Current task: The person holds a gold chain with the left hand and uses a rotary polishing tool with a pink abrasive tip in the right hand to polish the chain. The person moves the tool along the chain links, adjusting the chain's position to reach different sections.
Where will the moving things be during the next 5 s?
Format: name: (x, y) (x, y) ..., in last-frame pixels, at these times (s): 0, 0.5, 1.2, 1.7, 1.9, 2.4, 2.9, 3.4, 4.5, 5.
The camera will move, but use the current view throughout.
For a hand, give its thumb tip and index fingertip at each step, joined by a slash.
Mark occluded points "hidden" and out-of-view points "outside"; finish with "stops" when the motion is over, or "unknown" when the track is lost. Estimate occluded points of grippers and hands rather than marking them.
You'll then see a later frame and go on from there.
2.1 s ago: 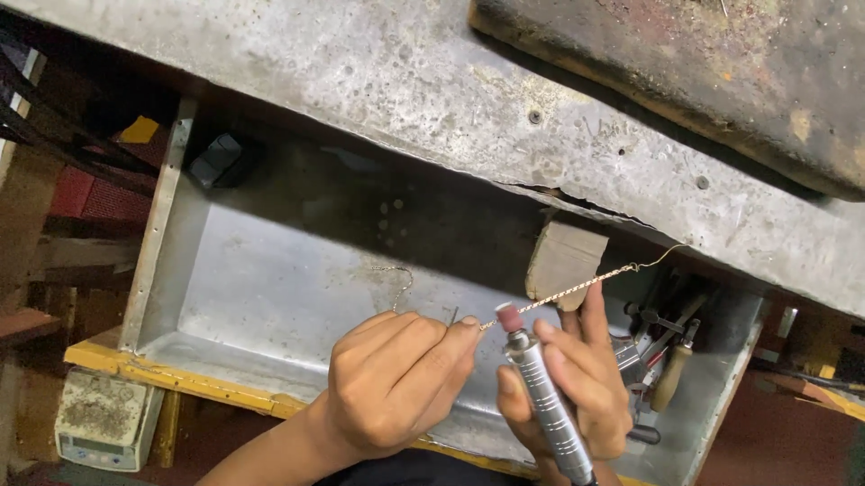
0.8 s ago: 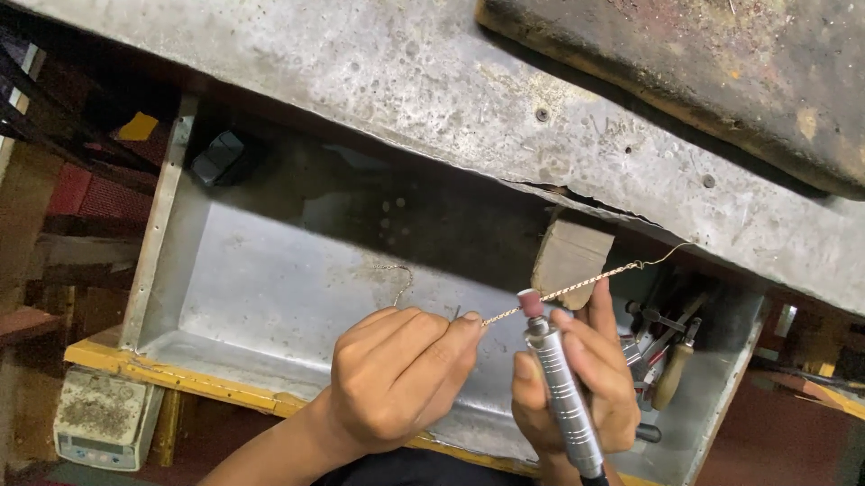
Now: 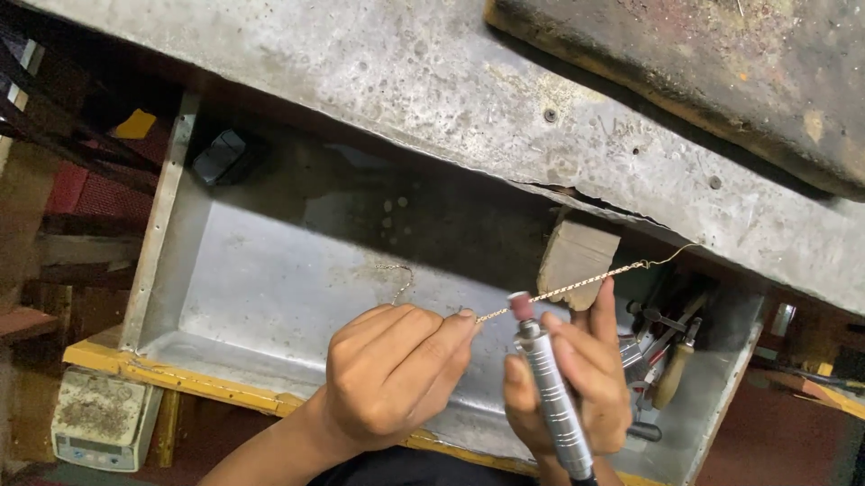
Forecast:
silver rotary polishing tool with pink tip: (556, 397) (537, 400) (535, 402) (548, 402) (527, 404) (540, 400) (524, 403) (520, 403) (520, 407) (537, 406)
left hand: (464, 317)/(467, 320) (458, 321)/(463, 320) (456, 319)/(459, 319) (457, 316)/(457, 319) (451, 317)/(456, 320) (447, 316)/(453, 320) (444, 317)/(450, 321) (442, 321)/(447, 323) (444, 323)/(449, 325) (451, 324)/(449, 325)
right hand: (516, 367)/(557, 353) (494, 374)/(537, 352) (493, 378)/(537, 355) (513, 372)/(556, 354) (487, 384)/(528, 361) (504, 373)/(546, 355) (488, 378)/(525, 358) (483, 381)/(523, 361) (484, 388)/(518, 364) (504, 381)/(541, 362)

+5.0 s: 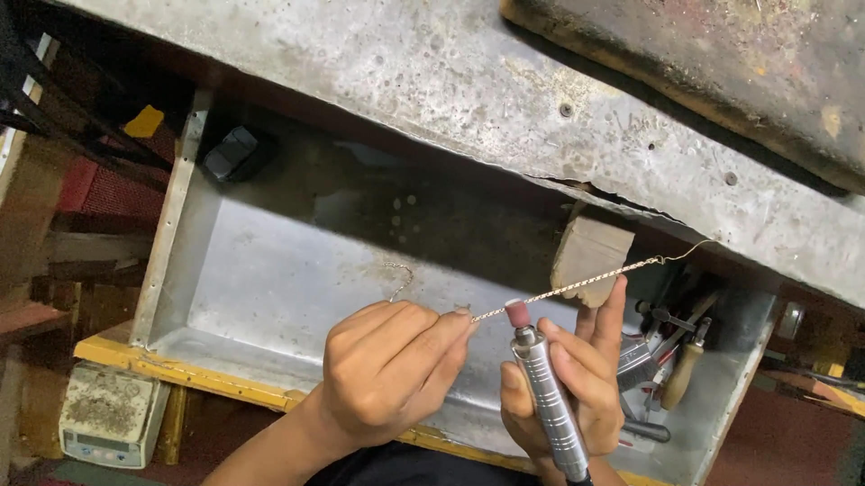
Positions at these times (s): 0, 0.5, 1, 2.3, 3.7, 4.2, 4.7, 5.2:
silver rotary polishing tool with pink tip: (550, 402) (550, 399) (532, 402) (536, 403) (519, 412) (514, 412) (502, 415) (507, 414)
left hand: (464, 319)/(462, 321) (466, 320)/(462, 322) (458, 321)/(464, 321) (454, 323)/(453, 326) (446, 328)/(452, 331) (444, 327)/(443, 332) (436, 325)/(438, 332) (429, 329)/(432, 333)
right hand: (516, 377)/(553, 358) (514, 373)/(553, 353) (496, 381)/(533, 359) (496, 375)/(536, 356) (478, 377)/(519, 366) (475, 376)/(517, 365) (462, 383)/(502, 368) (465, 380)/(508, 369)

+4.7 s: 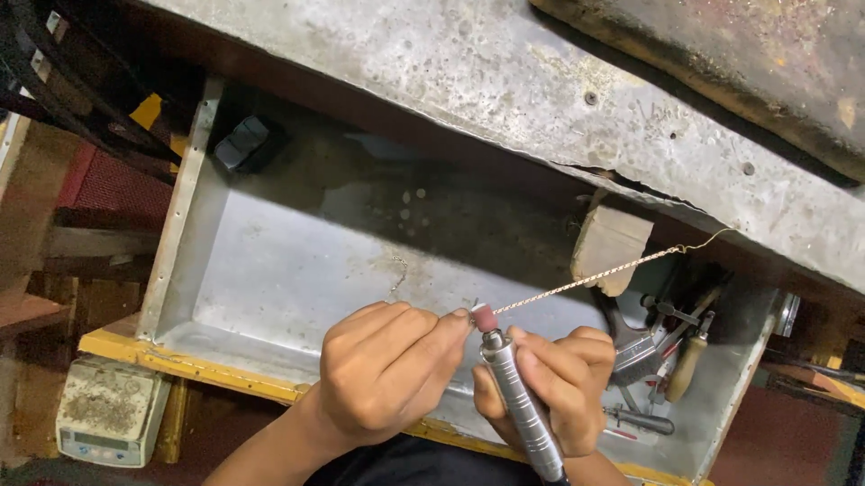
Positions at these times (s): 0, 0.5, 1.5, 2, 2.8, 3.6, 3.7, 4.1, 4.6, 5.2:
twisted gold chain: (576, 283) (574, 285) (482, 323) (476, 312) (586, 295) stops
silver rotary polishing tool with pink tip: (522, 405) (527, 404) (482, 430) (499, 419) (549, 411) (544, 408) (561, 400) (566, 400) (544, 407) (553, 408)
left hand: (458, 314)/(461, 321) (451, 318)/(455, 322) (390, 382)/(390, 382) (387, 376)/(387, 377) (462, 339)/(465, 338) (457, 334)/(459, 333) (458, 332)/(458, 332) (455, 331)/(456, 332) (452, 333)/(452, 333) (450, 339)/(453, 335)
right hand: (480, 373)/(521, 358) (483, 371)/(526, 359) (439, 400)/(471, 383) (458, 394)/(490, 374) (508, 372)/(550, 364) (503, 371)/(545, 363) (522, 363)/(565, 355) (526, 363)/(569, 355) (504, 372)/(545, 361) (510, 371)/(553, 360)

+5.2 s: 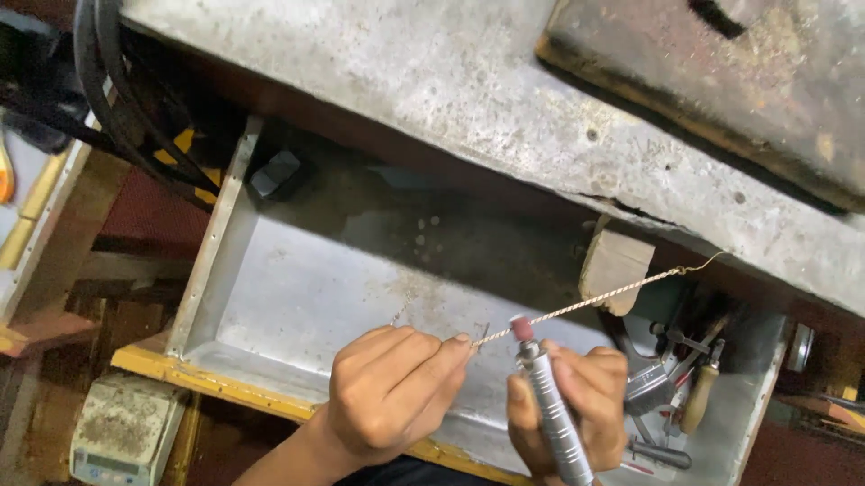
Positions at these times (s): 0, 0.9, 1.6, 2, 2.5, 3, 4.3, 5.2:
silver rotary polishing tool with pink tip: (557, 416) (551, 416) (523, 424) (547, 415) (530, 419) (536, 421) (577, 440) (548, 447)
left hand: (462, 346)/(464, 342) (462, 342)/(462, 342) (452, 341)/(456, 342) (454, 341)/(454, 341) (446, 339)/(450, 344) (449, 340)/(453, 344) (477, 372)/(471, 377) (482, 376)/(463, 382)
right hand: (517, 382)/(556, 371) (513, 377)/(555, 371) (483, 393)/(522, 382) (511, 378)/(548, 372) (493, 389)/(531, 377) (499, 389)/(538, 377) (538, 414)/(584, 399) (506, 417)/(553, 405)

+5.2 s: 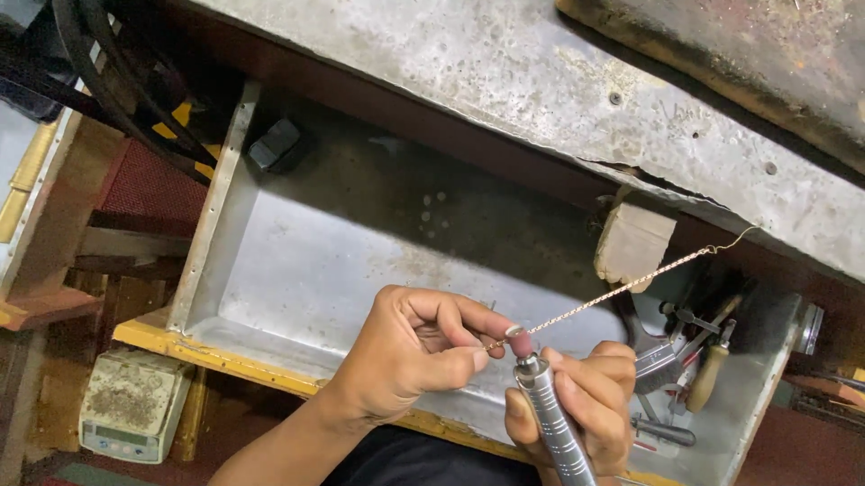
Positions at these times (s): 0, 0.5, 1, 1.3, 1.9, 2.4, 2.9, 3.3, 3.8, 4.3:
silver rotary polishing tool with pink tip: (556, 428) (564, 421) (554, 425) (555, 427) (555, 427) (559, 428) (567, 422) (574, 419) (552, 418) (568, 408)
right hand: (513, 397)/(562, 387) (522, 391)/(570, 382) (510, 395)/(556, 383) (510, 396)/(558, 385) (513, 398)/(560, 385) (515, 401)/(561, 387) (527, 396)/(574, 383) (535, 390)/(583, 382) (510, 391)/(554, 378) (528, 384)/(574, 369)

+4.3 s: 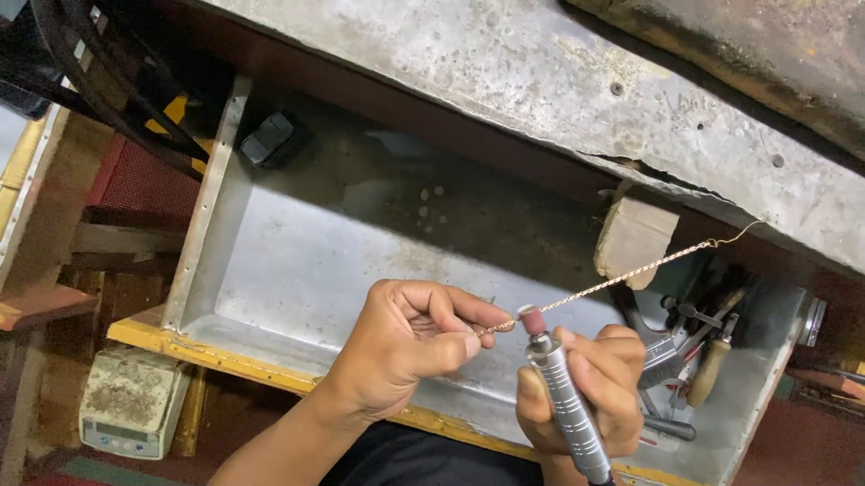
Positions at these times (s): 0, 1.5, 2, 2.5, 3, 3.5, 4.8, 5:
twisted gold chain: (596, 288) (588, 279) (584, 280) (582, 281) stops
silver rotary polishing tool with pink tip: (568, 408) (587, 394) (579, 397) (580, 391) (546, 394) (517, 403) (562, 392) (566, 409)
left hand: (480, 343)/(464, 348) (472, 327)/(472, 329) (459, 322)/(476, 314) (452, 328)/(467, 334) (455, 329)/(468, 338) (452, 328)/(465, 341) (453, 329)/(461, 346) (456, 335)/(459, 350)
right hand: (527, 383)/(574, 367) (549, 358)/(593, 351) (540, 363)/(586, 354) (541, 353)/(585, 347) (505, 359)/(549, 348) (476, 371)/(516, 359) (525, 355)/(569, 350) (530, 376)/(575, 370)

